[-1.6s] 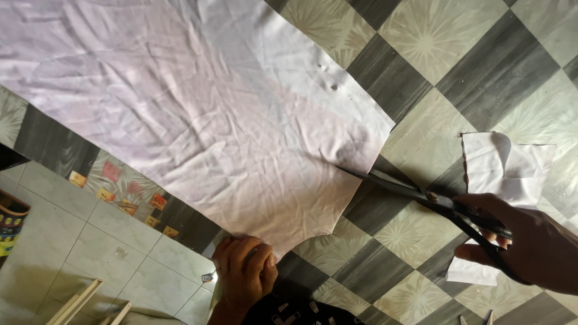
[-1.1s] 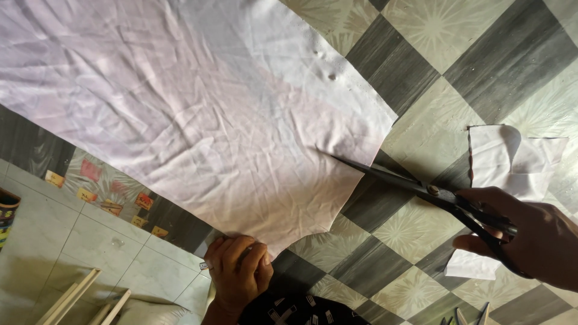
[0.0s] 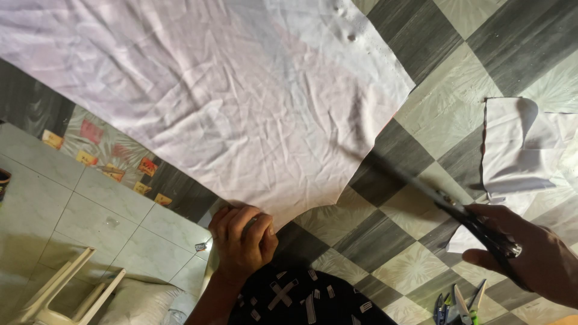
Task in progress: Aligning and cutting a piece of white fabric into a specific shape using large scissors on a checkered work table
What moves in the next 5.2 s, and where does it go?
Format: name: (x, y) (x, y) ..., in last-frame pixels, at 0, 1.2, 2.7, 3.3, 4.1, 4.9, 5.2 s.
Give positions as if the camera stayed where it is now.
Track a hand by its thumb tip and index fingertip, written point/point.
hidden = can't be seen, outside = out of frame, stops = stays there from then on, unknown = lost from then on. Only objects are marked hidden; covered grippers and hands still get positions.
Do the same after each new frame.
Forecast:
large black tailor scissors: (444, 200) hidden (230, 282) (245, 270) stops
long white fabric panel: (203, 77) outside stops
left hand: (267, 228)/(269, 218) (141, 204)/(152, 183) (224, 221)/(256, 225) (224, 221)/(260, 230) stops

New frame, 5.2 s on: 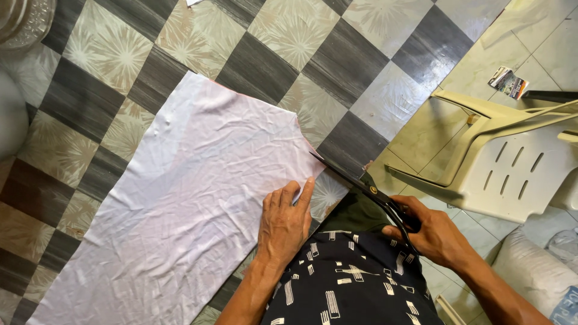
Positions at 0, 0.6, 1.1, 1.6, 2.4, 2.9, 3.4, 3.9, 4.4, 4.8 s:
large black tailor scissors: (372, 190) (374, 192) (361, 189) (355, 192) (326, 189) (317, 183) (358, 165) (371, 105) (312, 35) outside
small white and orange fabric sliver: hidden hidden hidden hidden hidden (302, 130) (341, 94) (349, 100) stops
left hand: (305, 208)/(311, 179) (305, 208)/(310, 179) (304, 208)/(309, 180) (304, 210)/(309, 183) (288, 216)/(299, 192) (277, 221)/(291, 198) (269, 217)/(270, 194) (292, 151)/(278, 132) (278, 138)/(257, 130) (272, 149)/(256, 139)
right hand: (385, 230)/(390, 201) (385, 230)/(393, 204) (369, 227)/(379, 199) (358, 231)/(372, 205) (316, 225)/(339, 208) (301, 217)/(330, 202) (348, 202)/(361, 192) (402, 141)/(397, 112) (360, 20)/(321, 10) outside

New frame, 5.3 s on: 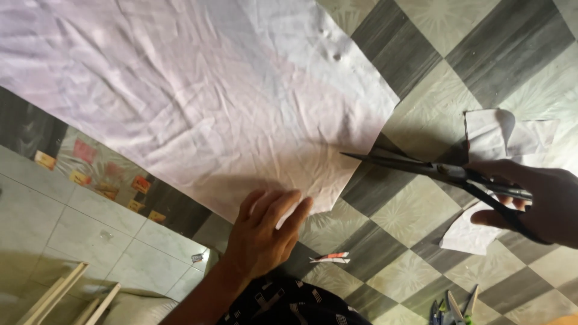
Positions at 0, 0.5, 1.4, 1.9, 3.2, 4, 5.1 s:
large black tailor scissors: (438, 171) (438, 181) (435, 177) (418, 175) (385, 199) (460, 234) (445, 244)
long white fabric panel: (190, 81) (190, 81) (190, 81) (190, 81) outside (133, 1) (144, 28)
left hand: (294, 218)/(308, 201) (297, 208)/(303, 203) (292, 202)/(306, 200) (297, 202)/(304, 199) (272, 221)/(287, 206) (350, 170)/(370, 150) (359, 165)/(364, 173)
right hand: (473, 220)/(470, 164) (465, 232)/(468, 177) (462, 228)/(463, 176) (441, 227)/(448, 177) (388, 251)/(406, 207) (458, 295)/(477, 247) (446, 299)/(455, 257)

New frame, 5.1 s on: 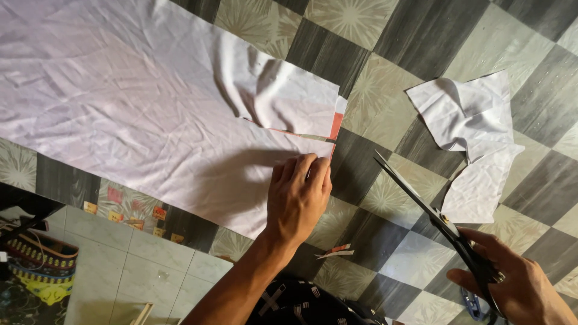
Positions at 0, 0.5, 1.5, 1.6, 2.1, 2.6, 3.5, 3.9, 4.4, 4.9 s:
large black tailor scissors: (443, 224) (416, 222) (395, 177) (396, 177) (384, 177) (361, 173) (396, 178) (424, 185) (366, 170) (359, 177)
long white fabric panel: (135, 104) (147, 129) stops
left hand: (320, 166)/(323, 172) (298, 219)/(308, 201) (291, 213)/(300, 202) (292, 213)/(300, 202) (292, 211)/(299, 200) (291, 213)/(300, 200) (285, 217)/(289, 204) (288, 216)/(292, 204) (284, 210)/(292, 201) (282, 212)/(290, 201)
right hand: (453, 279)/(456, 236) (454, 274)/(445, 223) (421, 218)/(419, 173) (421, 217)/(420, 174) (410, 220)/(409, 174) (380, 219)/(387, 174) (416, 221)/(416, 179) (464, 232)/(456, 185) (384, 207)/(384, 165) (369, 218)/(376, 175)

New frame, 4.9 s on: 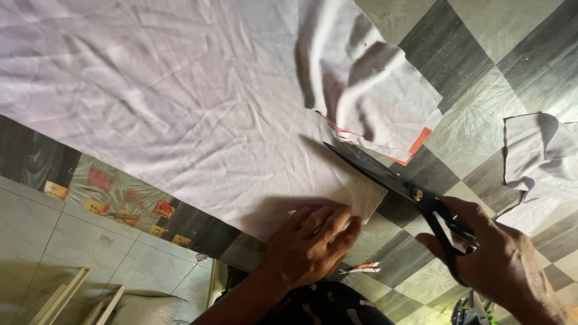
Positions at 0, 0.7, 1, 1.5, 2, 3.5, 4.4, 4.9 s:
large black tailor scissors: (416, 195) (373, 186) (359, 192) (312, 191) (262, 162) (235, 91) (252, 140) (384, 324)
long white fabric panel: (176, 99) (176, 99) (176, 99) (176, 99) outside outside stops
white fabric offcut with orange edge: hidden hidden hidden hidden hidden outside outside (497, 78)
left hand: (345, 232)/(358, 221) (346, 238)/(352, 223) (317, 244)/(327, 228) (107, 101)/(135, 80) (116, 79)/(136, 70) outside outside (491, 179)/(563, 99)
right hand: (421, 242)/(439, 198) (369, 242)/(397, 202) (350, 245)/(377, 211) (285, 238)/(321, 212) (209, 199)/(258, 186) (173, 124)/(223, 114) (187, 198)/(234, 175) outside

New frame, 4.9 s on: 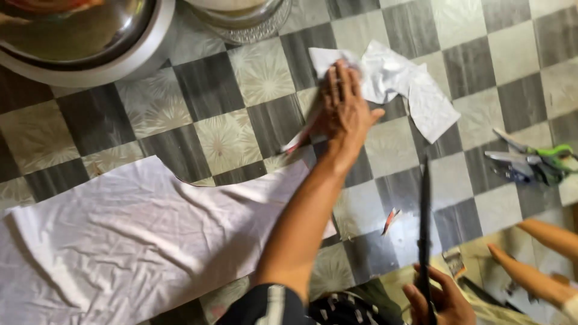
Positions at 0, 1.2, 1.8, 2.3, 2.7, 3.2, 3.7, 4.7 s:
large black tailor scissors: (424, 244) (441, 197) (349, 158) (326, 187) (312, 205) (205, 320) outside outside
long white fabric panel: (131, 244) (131, 244) (131, 244) (131, 244) (131, 244) (164, 228) (148, 246) (115, 259)
small white and orange fabric sliver: (391, 220) (410, 215) (418, 223) hidden hidden hidden hidden hidden
white fabric offcut with orange edge: (330, 77) (374, 82) (374, 82) (374, 82) hidden hidden hidden hidden
left hand: (387, 111)/(348, 65) (426, 254)/(415, 221) outside/(192, 324) outside outside outside outside outside
right hand: (403, 283)/(413, 265) (450, 236)/(447, 212) (352, 197)/(372, 169) unknown

